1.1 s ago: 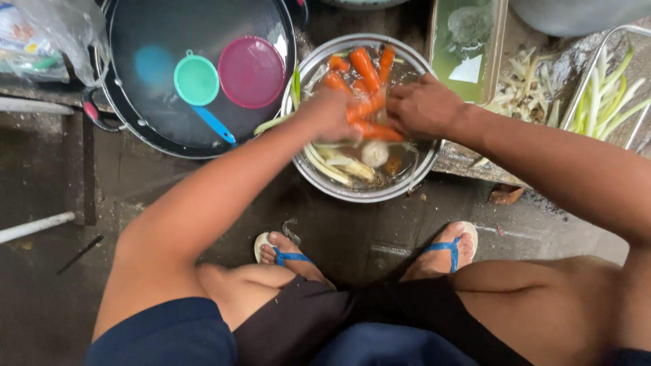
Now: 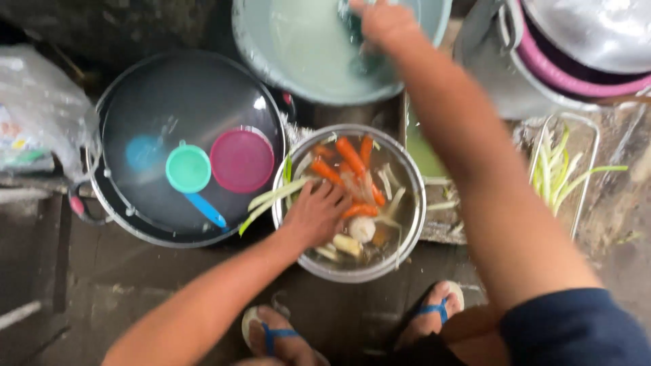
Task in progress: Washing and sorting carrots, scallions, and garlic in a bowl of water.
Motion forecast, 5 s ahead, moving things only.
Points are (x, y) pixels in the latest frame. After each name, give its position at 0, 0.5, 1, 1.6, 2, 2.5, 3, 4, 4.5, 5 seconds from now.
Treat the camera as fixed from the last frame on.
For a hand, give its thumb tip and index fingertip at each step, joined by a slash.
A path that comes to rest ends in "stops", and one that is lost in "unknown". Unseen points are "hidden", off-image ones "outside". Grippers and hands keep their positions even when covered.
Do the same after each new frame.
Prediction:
grey plastic basin with green handle: (341, 36) (341, 36) (341, 36) (341, 36) (391, 4) outside outside outside stops
handful of orange carrots: (360, 210) (360, 210) (360, 210) (360, 210) (360, 210) (360, 210) (360, 210) (400, 274) (423, 224) (400, 225)
steel wool scourer: (351, 20) hidden hidden outside stops
left hand: (345, 219)/(345, 194) (343, 217)/(351, 199) (347, 223)/(357, 199) (346, 234)/(351, 204) (361, 245)/(370, 220) (368, 239)/(377, 216) (375, 231)/(384, 211) (394, 265)/(391, 244) (410, 232)/(423, 202) (406, 221)/(396, 212)

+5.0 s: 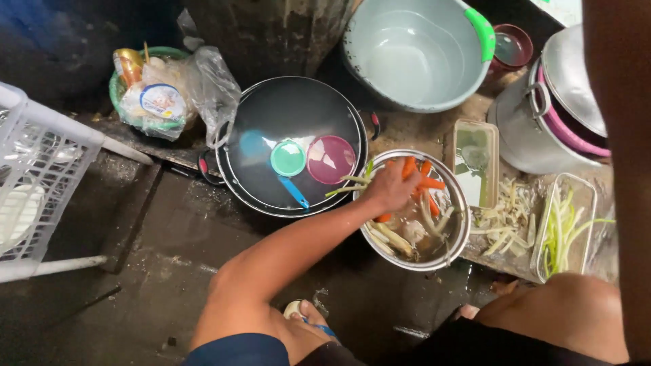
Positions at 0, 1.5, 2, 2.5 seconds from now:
handful of orange carrots: (419, 182) (401, 54) (380, 81) (380, 81)
left hand: (424, 177)/(413, 182) (406, 74)/(398, 81) (374, 183)/(371, 171) (387, 195)/(379, 180)

